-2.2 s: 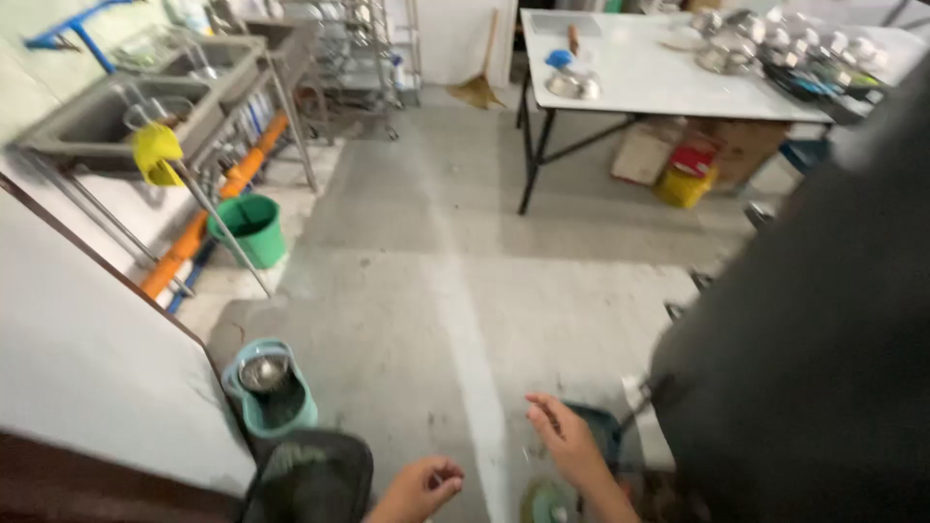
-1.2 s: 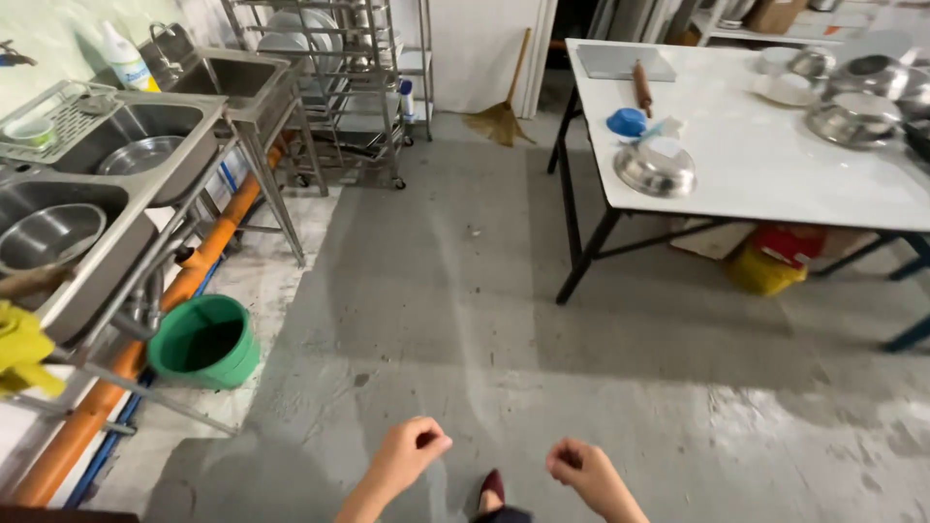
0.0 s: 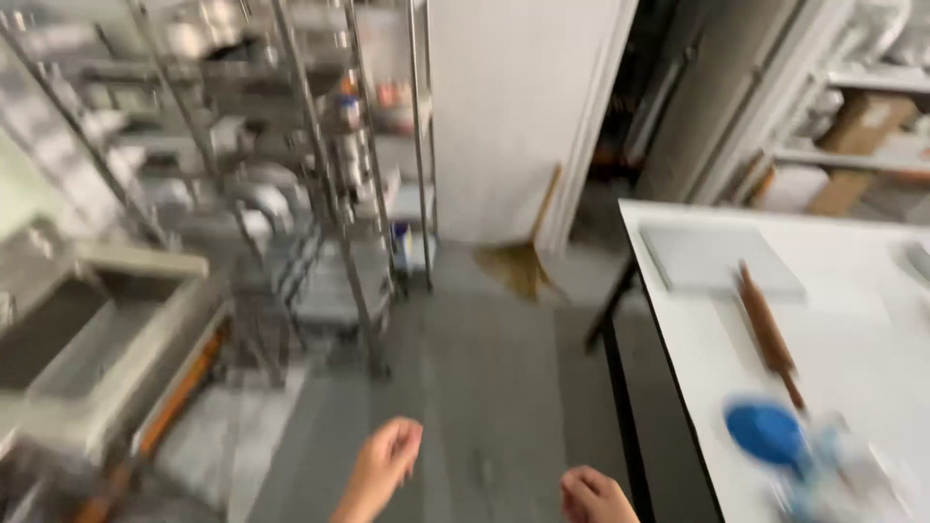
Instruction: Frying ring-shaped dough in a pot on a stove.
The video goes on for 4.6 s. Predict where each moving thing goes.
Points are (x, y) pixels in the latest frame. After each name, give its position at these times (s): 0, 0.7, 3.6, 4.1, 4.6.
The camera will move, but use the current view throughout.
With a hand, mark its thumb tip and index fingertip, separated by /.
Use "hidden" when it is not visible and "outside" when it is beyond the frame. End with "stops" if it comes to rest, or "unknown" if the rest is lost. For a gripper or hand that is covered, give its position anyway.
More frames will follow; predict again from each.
left hand: (419, 458)/(420, 451) (418, 260)/(419, 260) unknown
right hand: (571, 487)/(569, 496) (491, 231)/(487, 236) outside outside (382, 5)/outside

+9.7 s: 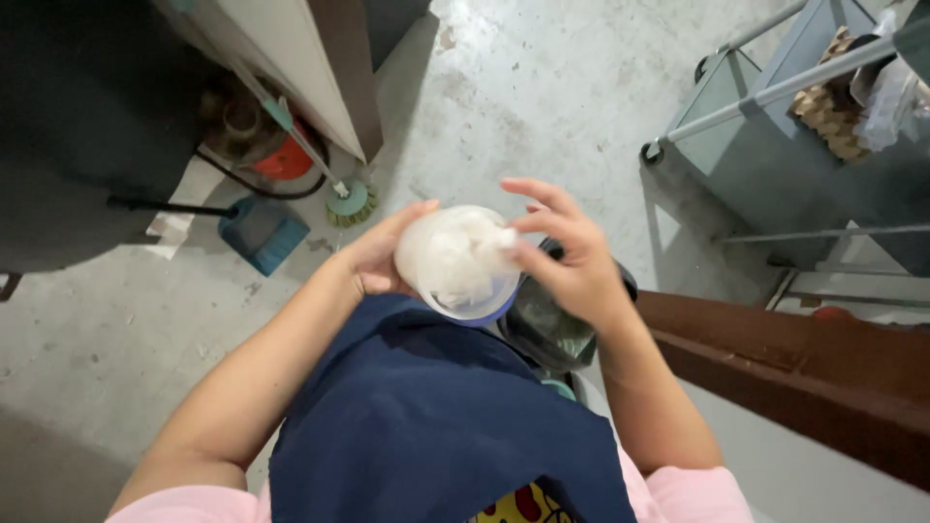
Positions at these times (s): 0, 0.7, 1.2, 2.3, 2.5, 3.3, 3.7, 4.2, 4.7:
translucent plastic flour container: (458, 261) (546, 50) outside outside outside outside outside outside outside
round blue container lid: (491, 314) (586, 94) (655, 2) outside outside outside outside outside outside
small white plastic bag of flour: (469, 256) (594, 8) outside outside outside outside outside outside outside
left hand: (430, 197)/(470, 230) outside/(567, 35) outside outside outside outside outside outside outside
right hand: (506, 257)/(500, 236) outside outside outside outside outside outside outside outside

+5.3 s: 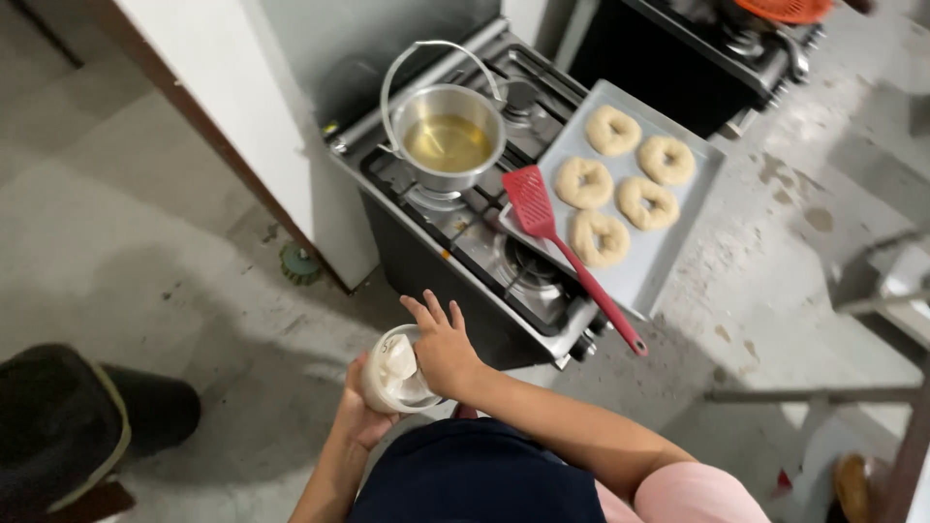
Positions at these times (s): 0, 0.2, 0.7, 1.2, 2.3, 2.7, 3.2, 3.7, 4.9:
translucent plastic flour container: (398, 370) (385, 359) (377, 266) (346, 273) (322, 300) (322, 308) (321, 309) (331, 312) (261, 323)
round blue container lid: (434, 401) (430, 384) (430, 297) (404, 279) (385, 298) (385, 305) (384, 306) (395, 307) (223, 282)
small white plastic bag of flour: (400, 365) (384, 355) (373, 261) (342, 273) (319, 301) (320, 309) (318, 309) (328, 313) (255, 325)
left hand: (360, 353)/(403, 350) (343, 345)/(389, 337) (323, 255)/(382, 249) (291, 260)/(352, 255) (270, 291)/(327, 281) (269, 302)/(325, 290) (267, 304)/(325, 290) (277, 307)/(334, 291) (195, 325)/(259, 300)
right hand: (428, 364)/(427, 360) (408, 347)/(401, 340) (387, 260)/(382, 249) (458, 120)/(461, 109) (461, 117)/(463, 113) (453, 113)/(459, 109) (452, 114)/(466, 117) (461, 113)/(466, 114) (261, 306)/(239, 264)

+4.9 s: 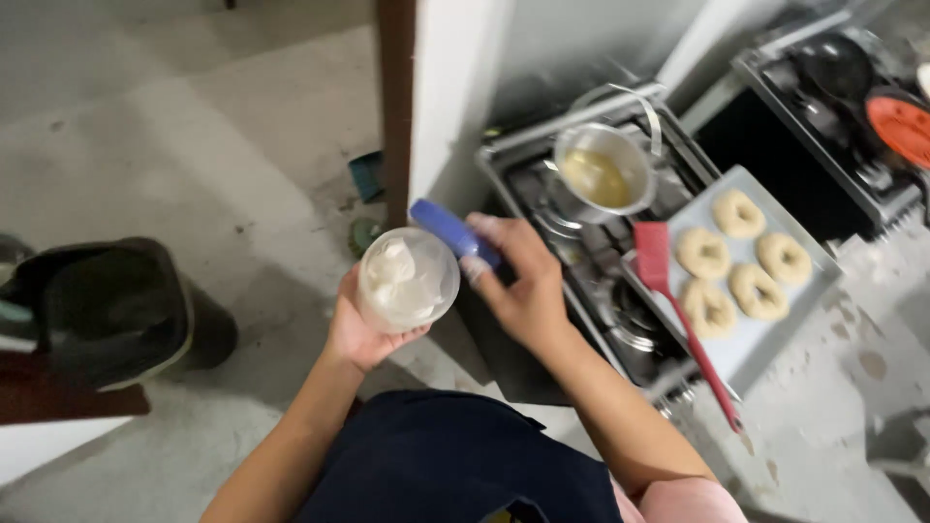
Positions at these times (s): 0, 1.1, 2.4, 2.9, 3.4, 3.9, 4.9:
translucent plastic flour container: (407, 280) (113, 148) outside outside hidden hidden hidden
round blue container lid: (452, 232) (96, 96) outside outside hidden hidden hidden
left hand: (355, 263)/(410, 260) (119, 145)/(162, 148) outside outside outside outside outside
right hand: (470, 263)/(476, 221) (120, 130)/(63, 94) outside outside outside unknown

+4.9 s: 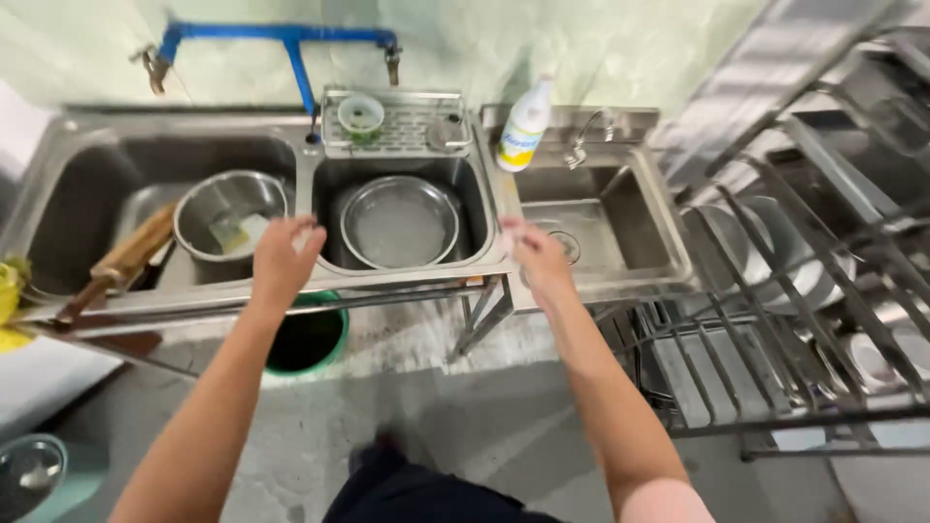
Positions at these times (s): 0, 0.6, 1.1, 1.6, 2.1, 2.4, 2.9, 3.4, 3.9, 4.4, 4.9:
brass tap handle: (392, 54) (402, 65) (396, 77) (392, 63) (394, 80) (394, 80) (394, 80) (394, 80) (392, 62) (423, 70) hidden
left hand: (322, 240)/(314, 226) (410, 80)/(402, 68) (399, 75)/(393, 82) (396, 68)/(382, 73) (374, 88)/(384, 103) (387, 135)/(403, 136) (394, 145)/(405, 155) (406, 133)/(410, 141) (350, 208)/(352, 210) (231, 322)/(217, 312) outside
right hand: (507, 255)/(506, 251) (427, 176)/(423, 180) (399, 142)/(393, 152) (396, 134)/(397, 151) (390, 145)/(398, 157) (394, 129)/(393, 152) (400, 159)/(396, 124) (414, 94)/(404, 73) (391, 69)/(397, 69) (412, 68)/(436, 63) (156, 198)/(170, 203)

